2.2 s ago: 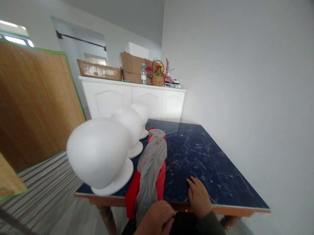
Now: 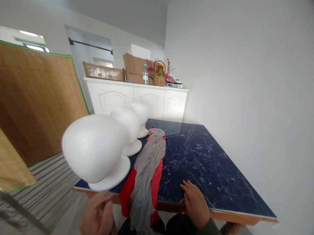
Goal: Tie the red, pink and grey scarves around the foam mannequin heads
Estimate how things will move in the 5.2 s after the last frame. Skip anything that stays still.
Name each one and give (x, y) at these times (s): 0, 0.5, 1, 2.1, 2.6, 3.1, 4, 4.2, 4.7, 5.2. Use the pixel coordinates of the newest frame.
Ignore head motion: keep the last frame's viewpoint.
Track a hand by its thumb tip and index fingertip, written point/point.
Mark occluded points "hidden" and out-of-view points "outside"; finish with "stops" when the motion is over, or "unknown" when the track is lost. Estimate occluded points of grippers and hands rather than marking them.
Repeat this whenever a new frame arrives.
white foam mannequin head: (96, 151) (95, 152) (168, 141) (200, 158) stops
grey scarf: (148, 168) (148, 168) (148, 168) (148, 175) (149, 163) (145, 176) (271, 131) (310, 145) (297, 167) (311, 160)
left hand: (112, 205)/(114, 198) (93, 172)/(97, 167) unknown
right hand: (186, 195)/(180, 186) (116, 177)/(119, 157) (171, 174)/(168, 160) (165, 188)/(161, 186) (143, 162)/(138, 172) (151, 136)/(149, 138) unknown

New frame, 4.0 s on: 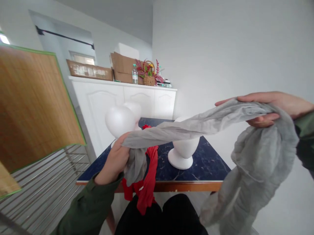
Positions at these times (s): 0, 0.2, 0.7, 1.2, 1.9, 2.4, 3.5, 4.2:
grey scarf: (221, 117) (228, 120) (227, 132) (228, 127) (207, 139) hidden (188, 174) (188, 171)
left hand: (135, 139)/(137, 134) (134, 146)/(139, 139) (146, 158)/(151, 156) (141, 149)/(142, 155) (141, 179)/(146, 180) unknown

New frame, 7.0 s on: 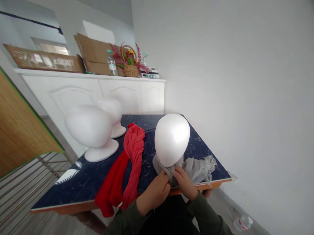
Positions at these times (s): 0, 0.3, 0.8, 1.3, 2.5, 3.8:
white foam mannequin head: (172, 142) (172, 142) (172, 142) (172, 142) (172, 142) (187, 111)
grey scarf: (186, 169) (190, 168) (188, 170) (174, 176) (197, 206) (190, 125)
left hand: (168, 184)/(176, 180) (172, 180)/(177, 175) (174, 173)/(174, 169) (164, 166)/(168, 166) (171, 173)/(170, 172) (187, 129)/(184, 124)
right hand: (173, 171)/(170, 173) (168, 173)/(169, 173) (176, 173)/(171, 170) (186, 166)/(187, 167) (215, 200)/(204, 182) unknown

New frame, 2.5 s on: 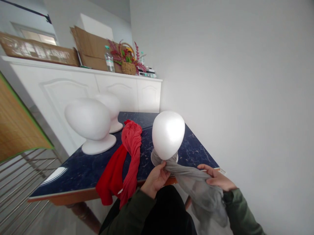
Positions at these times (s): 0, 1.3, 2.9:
white foam mannequin head: (168, 137) (183, 110) (184, 113)
grey scarf: (191, 180) (185, 123) (185, 129)
pink scarf: (132, 151) (132, 151) (136, 142)
left hand: (167, 163)/(167, 161) (182, 126)/(179, 122) (144, 153)/(144, 151)

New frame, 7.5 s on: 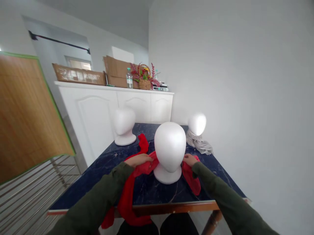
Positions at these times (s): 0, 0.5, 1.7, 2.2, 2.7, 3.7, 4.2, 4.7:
white foam mannequin head: (170, 150) (177, 155) (166, 155) (166, 155) (166, 155) (166, 155) (176, 144) (213, 137)
pink scarf: (153, 163) (161, 179) (156, 189) (155, 187) (156, 187) (157, 173) (176, 171) (203, 159)
left hand: (153, 159)/(152, 164) (160, 180)/(165, 178) unknown
right hand: (181, 158)/(182, 158) (176, 176)/(174, 170) (162, 174)/(157, 168) (158, 171)/(156, 163) (162, 178)/(160, 176) (169, 171)/(171, 172) (182, 165)/(181, 159) (209, 157)/(210, 152)

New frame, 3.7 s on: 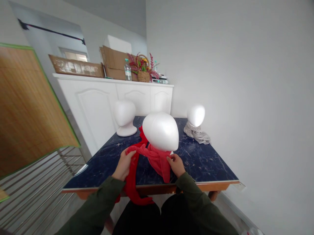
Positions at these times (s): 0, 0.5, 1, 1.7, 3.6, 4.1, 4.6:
white foam mannequin head: (160, 133) (170, 130) (205, 127) (202, 126) stops
white foam mannequin head: (125, 117) (125, 117) (125, 117) (125, 117) hidden (152, 147) (155, 146)
pink scarf: (157, 159) (175, 157) (201, 148) (193, 145) stops
red scarf: (132, 173) (132, 173) (132, 173) (136, 153) (187, 158) (192, 163) (209, 228)
left hand: (137, 150)/(135, 148) (171, 149)/(168, 141) (202, 140)/(198, 133) (144, 156)/(138, 150) unknown
right hand: (168, 157)/(170, 158) (180, 152)/(179, 147) (206, 145)/(208, 141) (201, 143)/(206, 143) (178, 156)/(178, 157) (187, 175)/(187, 178) outside

